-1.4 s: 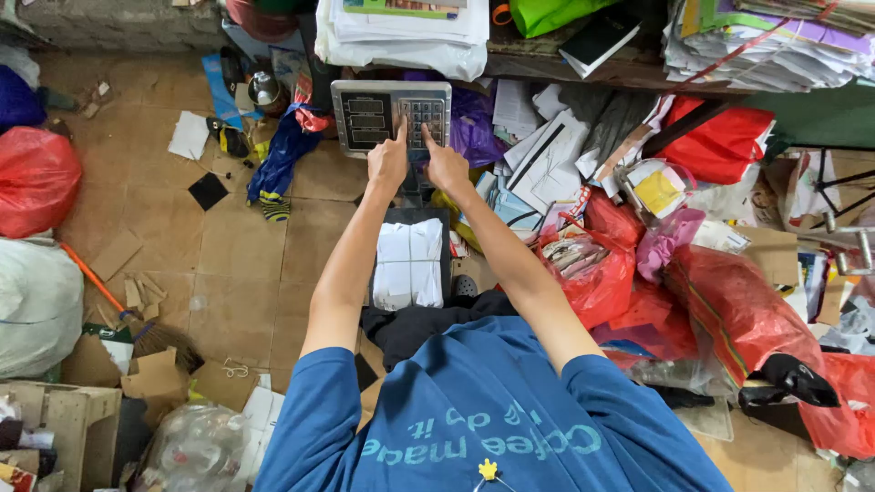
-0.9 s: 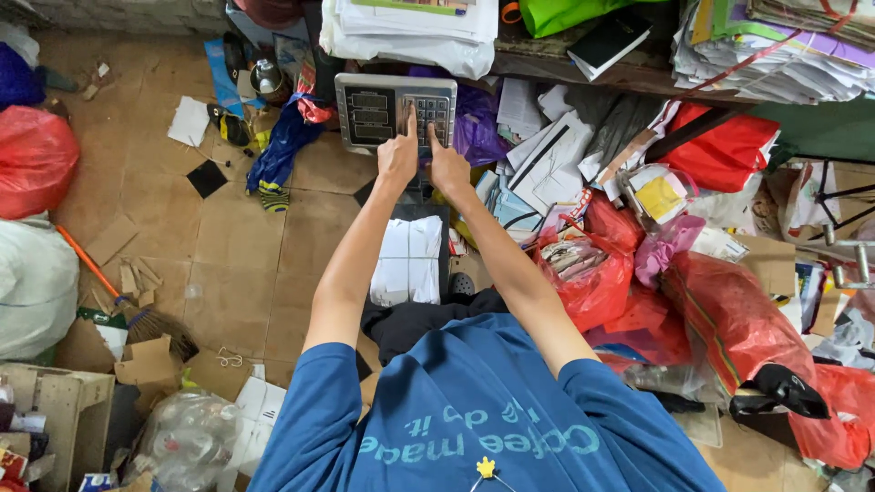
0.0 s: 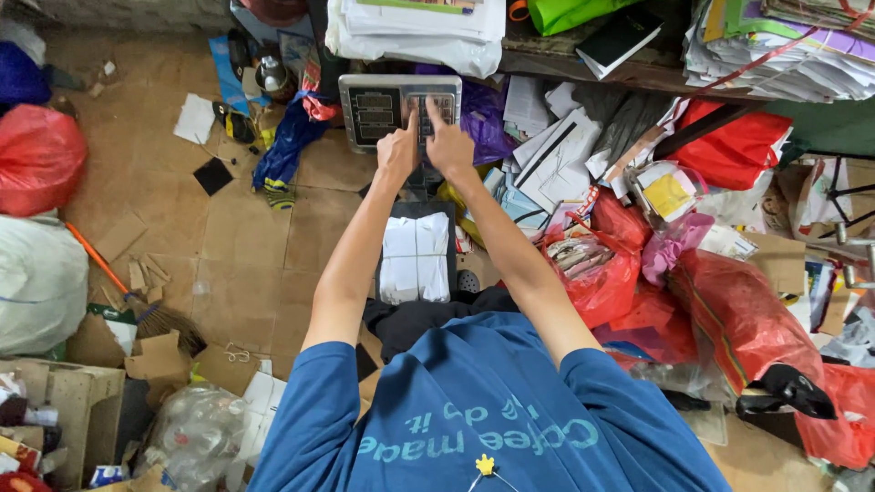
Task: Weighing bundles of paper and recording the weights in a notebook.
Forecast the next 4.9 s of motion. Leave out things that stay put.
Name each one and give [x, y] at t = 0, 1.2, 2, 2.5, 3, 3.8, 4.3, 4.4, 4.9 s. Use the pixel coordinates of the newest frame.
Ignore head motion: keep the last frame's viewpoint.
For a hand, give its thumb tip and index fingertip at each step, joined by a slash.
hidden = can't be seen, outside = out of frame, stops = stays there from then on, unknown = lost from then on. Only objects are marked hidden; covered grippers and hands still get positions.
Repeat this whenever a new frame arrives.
left hand: [409, 144]/[410, 102] [409, 161]/[412, 113] [426, 159]/[419, 113] [427, 157]/[414, 108] [419, 150]/[411, 102] [442, 163]/[428, 119] [438, 166]/[422, 124] [439, 166]/[421, 127] [429, 145]/[422, 98]
right hand: [430, 140]/[428, 94] [432, 108]/[437, 71] [439, 101]/[439, 67] [436, 100]/[442, 64] [450, 111]/[443, 67] [439, 113]/[448, 71] [459, 120]/[452, 75] [455, 118]/[453, 76] [452, 105]/[454, 77]

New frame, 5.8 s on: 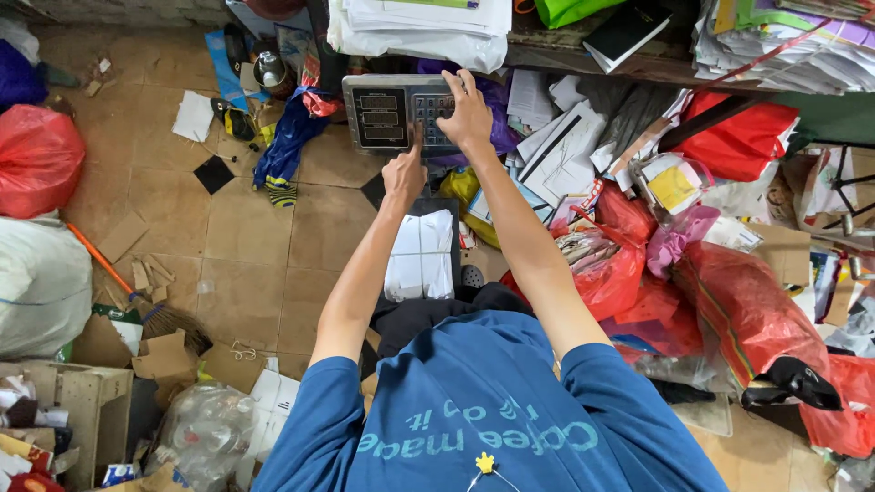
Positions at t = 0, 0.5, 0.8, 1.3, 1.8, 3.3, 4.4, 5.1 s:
tied bundle of white paper: [421, 256] [421, 256] [421, 256] [421, 256] [421, 256] [389, 265] [462, 381] [533, 481]
left hand: [422, 167]/[413, 118] [424, 152]/[418, 104] [426, 154]/[413, 110] [427, 175]/[411, 123] [339, 323]/[329, 323] [283, 353]/[282, 349] [428, 320]/[451, 337] [505, 387]/[524, 401]
right hand: [441, 118]/[445, 70] [443, 118]/[447, 75] [444, 106]/[447, 76] [438, 116]/[448, 74] [460, 257]/[464, 230] [396, 284]/[400, 281] [458, 380]/[471, 405] [541, 485]/outside

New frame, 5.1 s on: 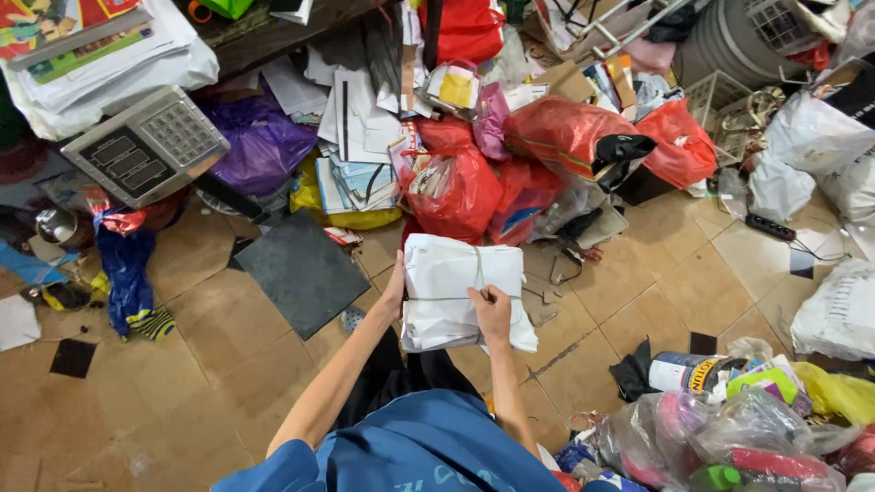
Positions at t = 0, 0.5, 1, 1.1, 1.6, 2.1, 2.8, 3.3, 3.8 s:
tied bundle of white paper: [463, 292] [349, 250] [231, 211] [224, 207] [156, 108] outside outside outside outside
left hand: [401, 252]/[431, 258] [325, 266]/[318, 256] [222, 267]/[211, 259] [215, 268]/[203, 264] [167, 194]/[146, 205] outside [109, 134]/[94, 130] [253, 330]/[253, 330] [237, 298]/[239, 302]
right hand: [469, 289]/[489, 305] [345, 258]/[365, 258] [210, 226]/[234, 216] [199, 221]/[222, 210] [144, 117]/[163, 105] outside outside [338, 161]/[332, 150] [404, 208]/[402, 203]

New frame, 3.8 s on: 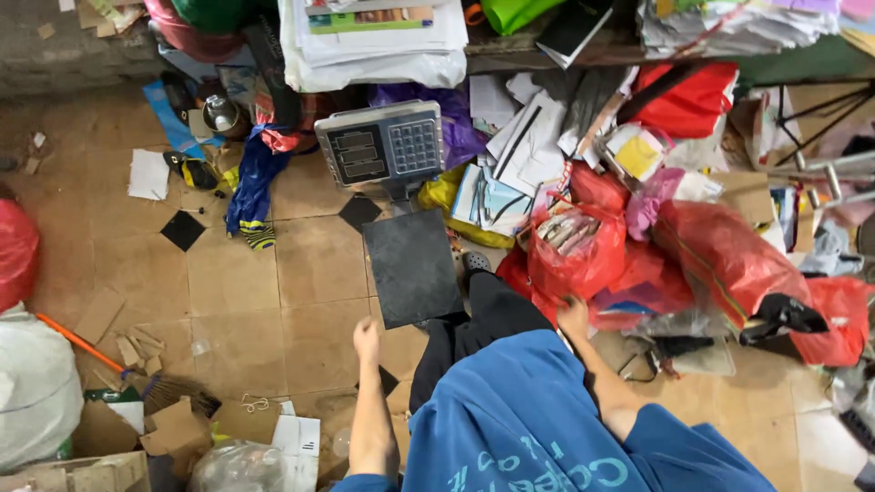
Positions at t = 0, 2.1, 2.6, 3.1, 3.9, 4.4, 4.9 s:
black-covered notebook: [574, 31] [574, 31] [564, 53] [547, 72] [415, 224] [422, 219] [453, 216]
blue pencil: hidden hidden hidden hidden hidden [420, 225] [455, 223]
left hand: [378, 314]/[375, 314] outside [585, 71]/[588, 27] [561, 86]/[558, 74] [431, 266]/[414, 236] [397, 243]/[378, 227] [435, 249]/[391, 227]

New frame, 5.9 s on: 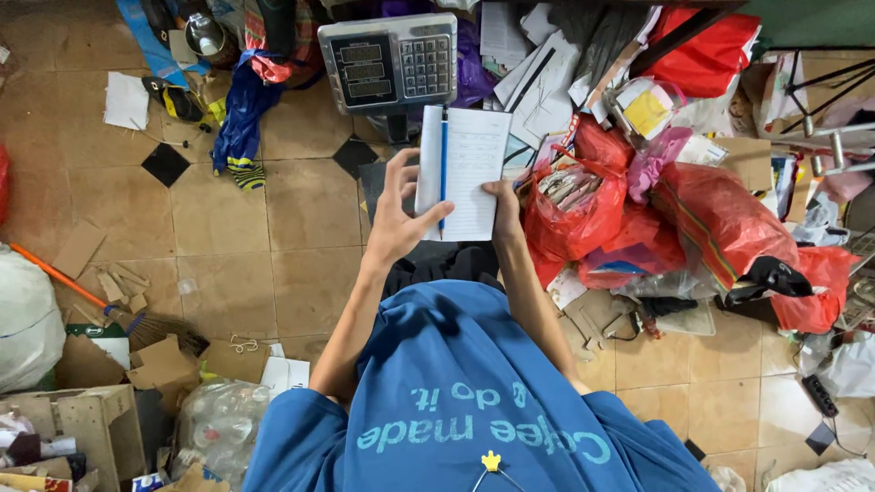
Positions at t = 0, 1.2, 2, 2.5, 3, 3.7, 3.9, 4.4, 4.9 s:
black-covered notebook: [462, 174] [412, 173] [426, 182] [426, 176] [444, 185] [449, 201] [458, 201] stops
blue pencil: [443, 174] [413, 168] [462, 195] [496, 218] [496, 236] [511, 247] [519, 250] [527, 236] [527, 238]
left hand: [451, 202]/[421, 151] [419, 198]/[415, 179] [417, 199]/[415, 178] [425, 195]/[419, 174] [437, 211]/[430, 181] [437, 218]/[435, 186] [444, 220]/[437, 187] stops
right hand: [492, 182]/[472, 168] [414, 183]/[424, 178] [419, 186]/[440, 177] [430, 189]/[445, 194] [434, 203]/[452, 208] [440, 212]/[459, 219] [444, 210]/[464, 218] [452, 203]/[475, 213] [455, 203]/[476, 214]

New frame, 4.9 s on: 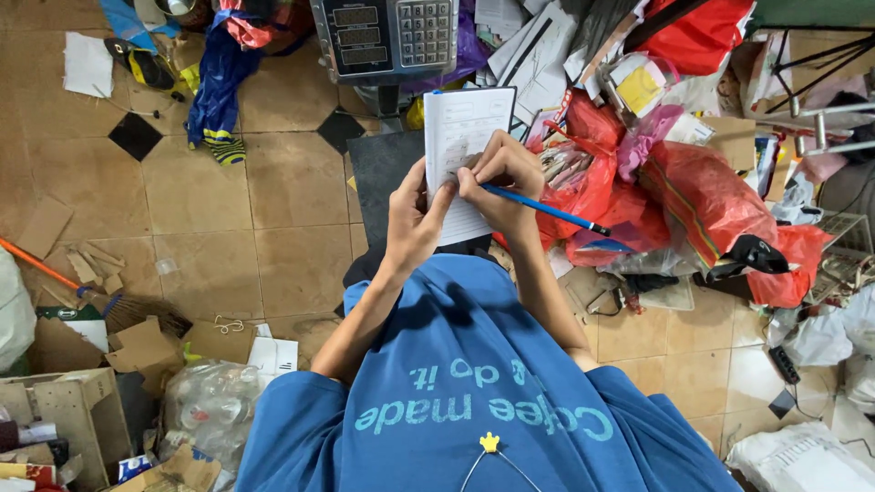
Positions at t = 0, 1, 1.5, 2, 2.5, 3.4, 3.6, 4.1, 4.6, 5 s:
blue pencil: [539, 206] [548, 202] [556, 214] [550, 205] [549, 209] [556, 217] [564, 221] [557, 219] [560, 216] [568, 214]
left hand: [452, 185]/[446, 152] [449, 184]/[444, 154] [466, 184]/[457, 158] [461, 183]/[453, 158] [457, 184]/[448, 158] [461, 192]/[451, 166] stops
right hand: [463, 169]/[485, 180] [465, 168]/[487, 180] [478, 171]/[502, 183] [472, 167]/[498, 180] [471, 169]/[496, 184] [480, 174]/[505, 193] [486, 177]/[512, 197] [481, 176]/[506, 195] [485, 173]/[510, 193] [490, 174]/[514, 193]

